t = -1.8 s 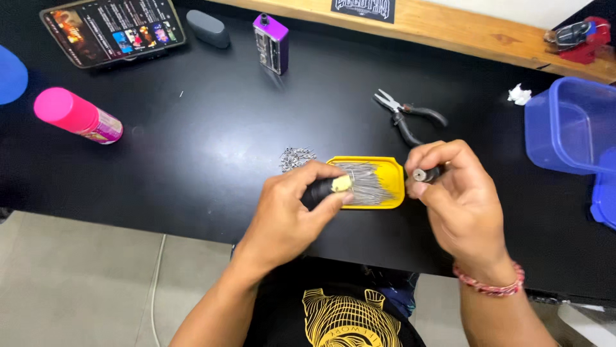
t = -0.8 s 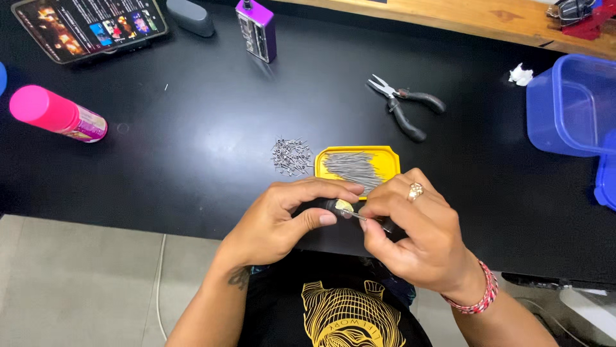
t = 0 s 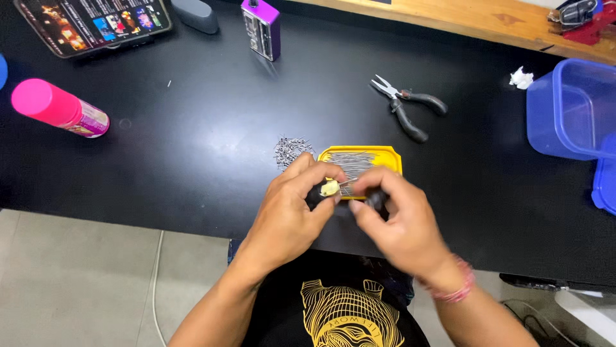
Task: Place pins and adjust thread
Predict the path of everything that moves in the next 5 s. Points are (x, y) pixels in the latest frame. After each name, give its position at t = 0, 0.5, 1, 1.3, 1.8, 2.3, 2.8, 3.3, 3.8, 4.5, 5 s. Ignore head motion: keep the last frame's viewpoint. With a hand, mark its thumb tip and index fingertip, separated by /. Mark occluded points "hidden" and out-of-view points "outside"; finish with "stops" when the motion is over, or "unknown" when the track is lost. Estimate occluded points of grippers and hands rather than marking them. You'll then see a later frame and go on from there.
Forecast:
black jig tool with yellow tip: (321, 193) (328, 195) (336, 195) (342, 195) (340, 188) (341, 186) (288, 171) (260, 250) hidden hidden hidden
black cylindrical twisting tool: (378, 200) (384, 188) (369, 188) (368, 189) (366, 184) (368, 181) (440, 162) (450, 187) (458, 178) (465, 165) (460, 160)
left hand: (333, 197)/(344, 185) (336, 200)/(347, 188) (337, 205)/(344, 188) (332, 195)/(355, 182) (329, 190)/(351, 176) (330, 192)/(351, 179) (310, 175)/(305, 160) (268, 240)/(268, 242) (338, 263)/(333, 255) (287, 253)/(288, 247) (312, 250)/(312, 242)
right hand: (356, 198)/(359, 197) (374, 192)/(361, 185) (373, 200)/(367, 181) (382, 181)/(386, 220) (358, 201)/(368, 174) (362, 190)/(365, 169) (430, 176)/(435, 153) (443, 193)/(453, 174) (448, 181)/(453, 164) (453, 170)/(458, 151) (445, 166)/(455, 149)

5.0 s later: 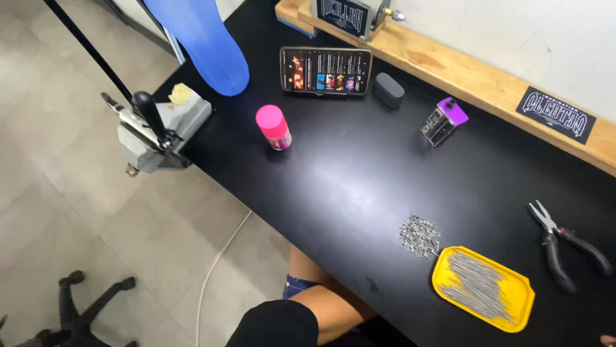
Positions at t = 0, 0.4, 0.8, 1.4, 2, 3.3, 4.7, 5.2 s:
black jig tool with yellow tip: hidden hidden outside (467, 307) (474, 313) (466, 309) (473, 302) (450, 272)
black cylindrical twisting tool: (613, 334) (614, 328) (520, 322) outside outside (503, 320) (510, 316) (598, 340)
left hand: (373, 317)/(376, 310) outside outside (469, 316)/(487, 306) (482, 331)/(496, 326) (461, 318)/(477, 307) (454, 296)/(490, 294) (473, 296)/(474, 273)
right hand: (575, 322)/(597, 310) (594, 303)/(598, 304) (502, 298)/(504, 297) (521, 335)/(527, 343) (502, 344)/(503, 338) (498, 333)/(503, 309) (495, 319)/(509, 305) (564, 327)/(575, 329)

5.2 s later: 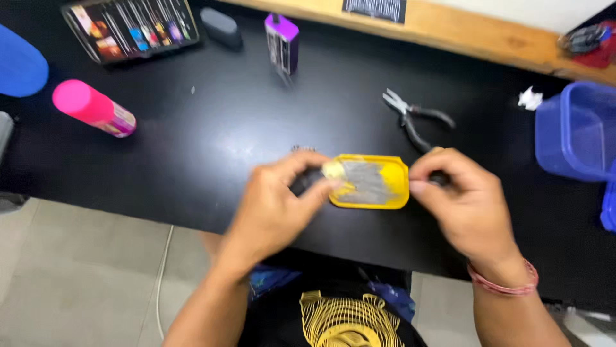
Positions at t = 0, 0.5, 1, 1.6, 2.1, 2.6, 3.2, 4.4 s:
black jig tool with yellow tip: (316, 177) (305, 185) (334, 201) (334, 198) (349, 212) (345, 210) (336, 204) (332, 191)
black cylindrical twisting tool: (438, 177) (394, 192) (398, 214) (404, 215) (408, 234) (408, 230) (390, 192) (423, 172)
thin metal wire pin: hidden hidden (366, 204) (367, 204) (373, 223) (368, 212) (356, 204) (346, 228)
left hand: (339, 189)/(336, 169) (325, 190)/(322, 174) (360, 206)/(353, 199) (357, 204)/(355, 203) (356, 223)/(373, 208) (359, 224)/(368, 204) (341, 209)/(355, 192) (346, 199)/(353, 184)
right hand: (416, 180)/(422, 178) (379, 188)/(384, 189) (371, 208)/(377, 212) (375, 209)/(378, 210) (379, 222)/(381, 221) (372, 218)/(373, 218) (392, 203)/(390, 187) (422, 180)/(442, 181)

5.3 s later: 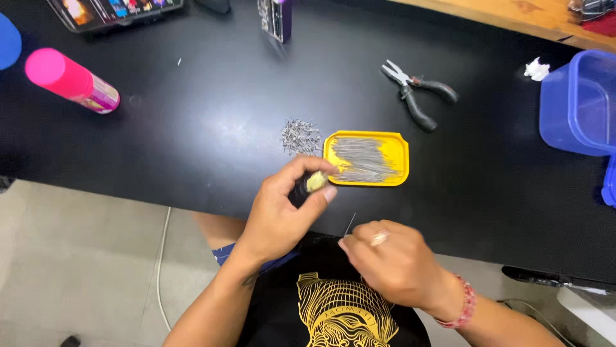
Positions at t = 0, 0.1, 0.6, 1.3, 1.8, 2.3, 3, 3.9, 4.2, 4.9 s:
black jig tool with yellow tip: (307, 187) (315, 203) (341, 191) (340, 201) (334, 200) (331, 198) (344, 199) (351, 192) (353, 191) (351, 184)
black cylindrical twisting tool: (420, 179) (420, 183) (418, 201) (415, 215) (402, 237) (419, 199) (384, 193) (381, 188) (384, 185) (390, 181)
thin metal wire pin: (349, 225) (357, 225) (371, 191) (375, 199) (371, 206) (364, 204) (366, 203) hidden hidden hidden
left hand: (327, 187)/(331, 171) (341, 201)/(345, 186) (375, 197)/(371, 197) (359, 216)/(357, 193) (354, 214)/(356, 190) (348, 206)/(357, 194) (352, 206)/(364, 195) (345, 201)/(364, 183) (344, 194)/(370, 180) (343, 193)/(352, 174)
right hand: (343, 245)/(354, 247) (357, 239)/(359, 238) (387, 196)/(385, 197) (381, 196)/(385, 200) (380, 214)/(384, 221) (394, 208)/(402, 205) (386, 199)/(372, 203) (382, 197)/(384, 186) (391, 183)/(389, 207) (385, 187)/(386, 188)

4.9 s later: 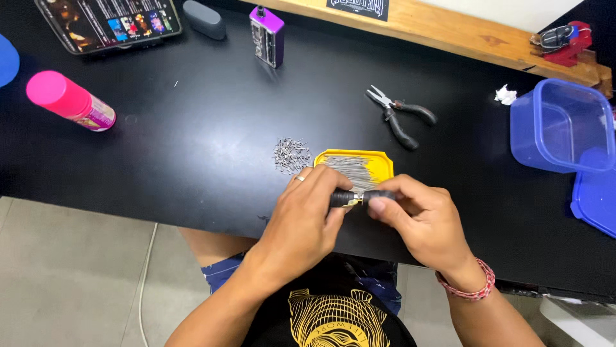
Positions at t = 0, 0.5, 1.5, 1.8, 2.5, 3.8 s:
black jig tool with yellow tip: (343, 200) (271, 166) (340, 206) (331, 204) (331, 200) (346, 197)
black cylindrical twisting tool: (379, 197) (390, 188) (393, 227) (391, 222) (380, 191) (373, 195)
thin metal wire pin: hidden hidden (362, 216) (358, 201) (351, 202) hidden
left hand: (335, 209)/(344, 191) (292, 173)/(271, 171) (345, 216)/(362, 202) (354, 214)/(351, 196) (342, 205)/(350, 194) (338, 197)/(362, 186)
right hand: (374, 202)/(375, 203) (376, 183)/(375, 184) (366, 217)/(367, 218) (359, 210)/(357, 210) (379, 201)/(374, 198) (366, 204)/(369, 184)

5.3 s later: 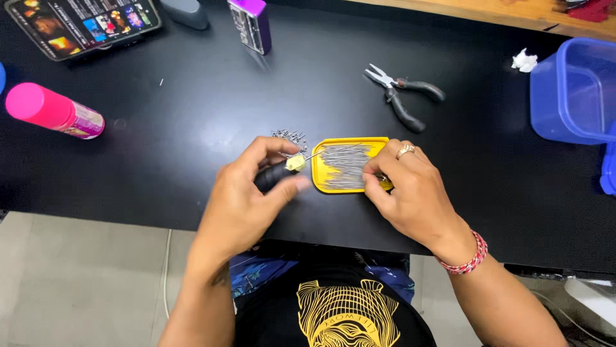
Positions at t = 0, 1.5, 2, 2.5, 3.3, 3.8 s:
black jig tool with yellow tip: (280, 172) (320, 194) (331, 196) (337, 196) (335, 187) (340, 186)
black cylindrical twisting tool: (382, 178) (378, 184) (371, 188) (368, 187) (364, 181) (375, 180)
left hand: (300, 175)/(294, 161) (335, 199)/(343, 182) (339, 204)/(347, 191) (337, 203)/(341, 189) (331, 196)/(348, 179) (335, 195)/(345, 174)
right hand: (369, 172)/(371, 174) (380, 198)/(380, 185) (376, 195)/(366, 206) (369, 195)/(363, 181) (367, 191)/(371, 182) (367, 182)/(372, 183)

